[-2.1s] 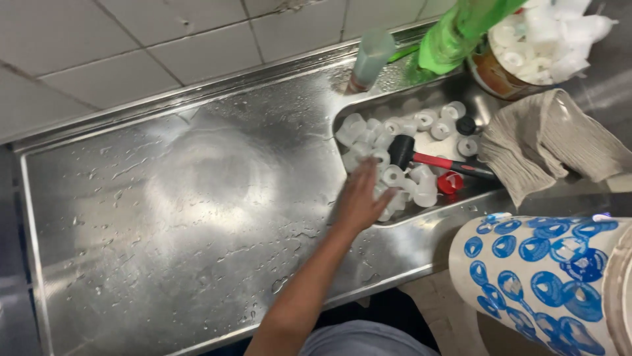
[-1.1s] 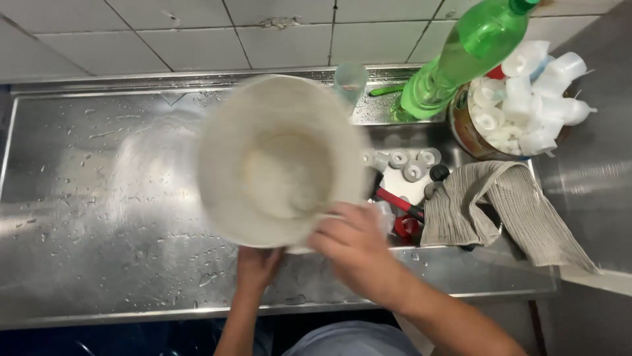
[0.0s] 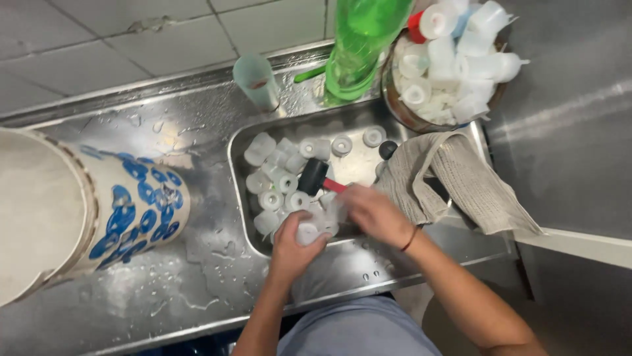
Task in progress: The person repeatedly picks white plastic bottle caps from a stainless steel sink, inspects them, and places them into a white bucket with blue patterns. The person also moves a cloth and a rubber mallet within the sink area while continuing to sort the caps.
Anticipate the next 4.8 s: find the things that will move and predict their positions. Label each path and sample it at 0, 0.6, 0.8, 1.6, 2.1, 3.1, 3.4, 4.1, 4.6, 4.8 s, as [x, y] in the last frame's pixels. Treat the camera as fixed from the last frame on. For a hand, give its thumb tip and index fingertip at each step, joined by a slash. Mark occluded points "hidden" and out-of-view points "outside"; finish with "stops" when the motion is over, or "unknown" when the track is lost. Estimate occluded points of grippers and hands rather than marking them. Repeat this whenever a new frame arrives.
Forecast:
white plastic bottle cap: [308, 231] [307, 276] [305, 276] [269, 271] [156, 334] hidden hidden hidden hidden hidden
white plastic bottle cap: hidden hidden hidden hidden hidden [350, 195] [373, 210] [373, 233] [328, 230] [317, 239]
left hand: [329, 240]/[311, 214] [321, 280]/[308, 263] [317, 279]/[308, 264] [267, 254]/[280, 268] [153, 331]/[162, 320] [358, 207]/[345, 167] [390, 217]/[375, 187] [396, 245]/[379, 212] [315, 222]/[320, 227] [302, 224]/[319, 231]
right hand: [352, 212]/[342, 203] [451, 108]/[454, 107] [451, 104]/[456, 106] [266, 288]/[275, 249] [203, 324]/[203, 283] [360, 196]/[351, 194] [404, 176]/[403, 174] [442, 118]/[443, 124] [401, 183]/[398, 180] [316, 254]/[321, 239]

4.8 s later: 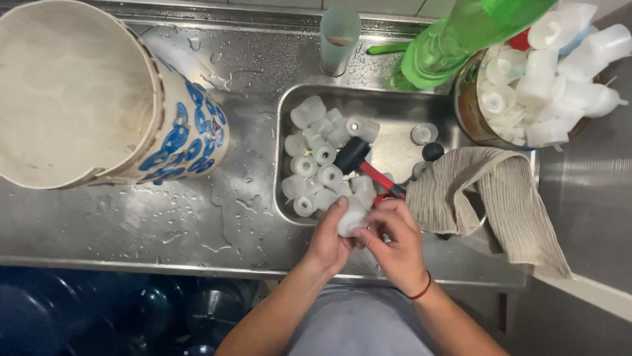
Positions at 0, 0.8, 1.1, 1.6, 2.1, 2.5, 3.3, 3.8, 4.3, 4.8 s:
white plastic bottle cap: [352, 218] [114, 214] [114, 121] hidden hidden hidden hidden hidden hidden hidden
white plastic bottle cap: [362, 129] [362, 129] [362, 129] [369, 128] [372, 139] [346, 151] [280, 210] [192, 231] hidden hidden
white plastic bottle cap: hidden hidden hidden hidden hidden hidden [337, 142] [337, 142] [337, 142] [360, 146]
left hand: [343, 198]/[356, 210] [127, 249]/[58, 208] [232, 208]/[224, 187] [376, 138]/[365, 136] [365, 146]/[366, 143] [339, 141]/[347, 145] [288, 197]/[297, 198] [200, 239]/[191, 208] [313, 172]/[314, 154] [351, 158]/[354, 153]
right hand: [355, 232]/[365, 218] [274, 252]/[275, 229] [320, 267]/[319, 254] [453, 255]/[449, 244] [515, 132]/[514, 135] [461, 175]/[466, 158] [276, 222]/[271, 193] [233, 234]/[235, 198] [344, 259]/[342, 247] [510, 164]/[514, 155]

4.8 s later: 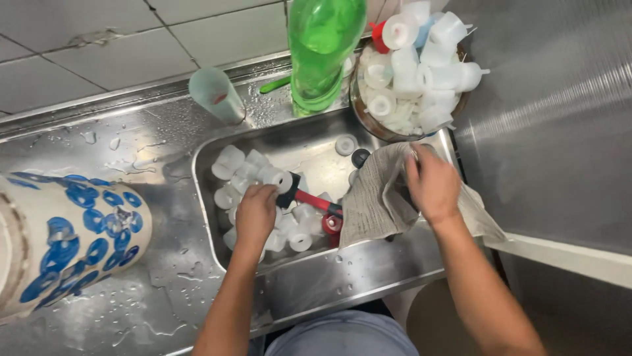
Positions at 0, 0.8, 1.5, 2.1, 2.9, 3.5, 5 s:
white plastic bottle cap: [278, 181] [280, 243] [182, 305] outside hidden hidden hidden
white plastic bottle cap: hidden hidden hidden hidden [260, 164] [270, 229] [180, 327]
left hand: [272, 196]/[275, 189] [259, 233]/[286, 241] [178, 287]/[195, 310] outside [258, 175]/[258, 168] [267, 245]/[265, 213] [189, 301]/[210, 307]
right hand: [405, 158]/[409, 147] [299, 264]/[291, 251] [169, 319]/[168, 295] [253, 300]/[252, 277] [411, 174]/[412, 163] [429, 128]/[428, 123] [159, 351]/[152, 310]

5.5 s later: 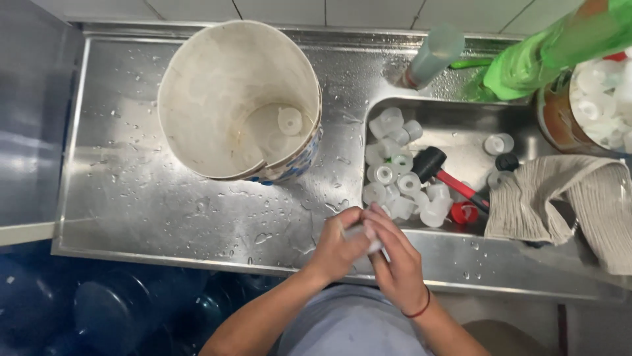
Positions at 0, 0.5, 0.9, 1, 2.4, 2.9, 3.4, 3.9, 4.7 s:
white plastic bottle cap: hidden hidden hidden [422, 126] [391, 225] [360, 234] [294, 192] hidden hidden
left hand: [372, 233]/[371, 227] [431, 182]/[402, 164] [408, 142]/[411, 130] [420, 139]/[420, 120] [381, 211]/[395, 202] [356, 214]/[368, 226] [342, 224]/[281, 170] [411, 165]/[408, 161] [450, 204]/[446, 197]
right hand: [372, 245]/[368, 224] [460, 260]/[457, 246] [548, 233]/[544, 221] [590, 187]/[593, 172] [402, 239]/[414, 211] [360, 233]/[358, 215] [409, 237]/[412, 210] [492, 267]/[486, 258] [585, 149]/[597, 139]

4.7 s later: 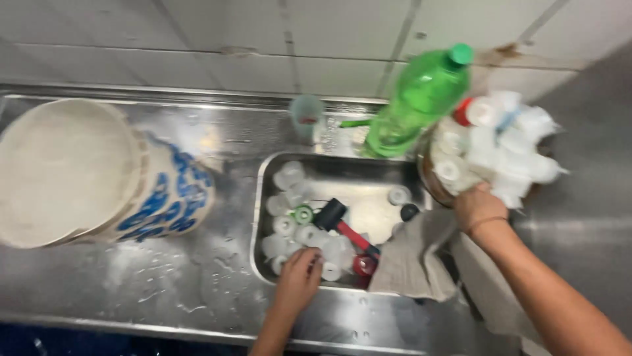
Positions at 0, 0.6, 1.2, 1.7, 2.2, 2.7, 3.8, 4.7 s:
white plastic bottle cap: [312, 259] [285, 259] [213, 278] outside hidden hidden hidden hidden
white plastic bottle cap: hidden hidden hidden hidden hidden [313, 202] [277, 279] [206, 292]
left hand: [319, 261]/[319, 253] [271, 245]/[295, 260] [215, 273]/[221, 283] [21, 283]/outside [307, 198]/[311, 185] [318, 214]/[309, 189] [266, 247]/[291, 261] [212, 271]/[225, 257]
right hand: [465, 204]/[478, 195] [303, 280]/[298, 273] [203, 293]/[203, 272] [258, 334]/[263, 308] [359, 343]/[357, 326] [465, 207]/[477, 191] [281, 298]/[284, 294] [186, 306]/[201, 271]

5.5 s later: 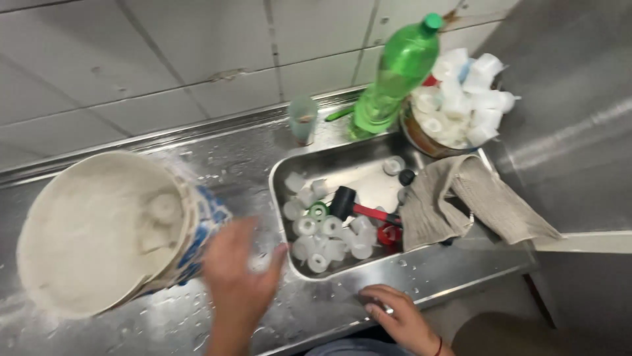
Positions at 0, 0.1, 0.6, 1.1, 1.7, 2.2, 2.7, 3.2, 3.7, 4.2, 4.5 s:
beige ribbed cloth: [464, 200] [464, 200] [464, 200] [464, 200] [445, 194] [422, 195] [393, 190] stops
white plastic bottle cap: hidden hidden hidden hidden hidden hidden [350, 218] [368, 237] [328, 273] [258, 316] [68, 290]
left hand: [287, 248]/[255, 223] [349, 219]/[344, 204] [381, 189]/[382, 182] [404, 210]/[409, 195] [390, 200]/[388, 199] [373, 213]/[365, 204] [338, 210]/[357, 217] [351, 225]/[372, 231] [318, 255]/[329, 276] [236, 316]/[253, 322] outside
right hand: [367, 305]/[360, 295] [385, 303]/[376, 293] [491, 254]/[482, 241] [465, 211]/[456, 203] [454, 155]/[458, 144] [457, 137]/[461, 139] [465, 140]/[463, 144] [383, 252]/[379, 246] [329, 286]/[315, 255] [264, 318]/[255, 292] [319, 263]/[315, 250]

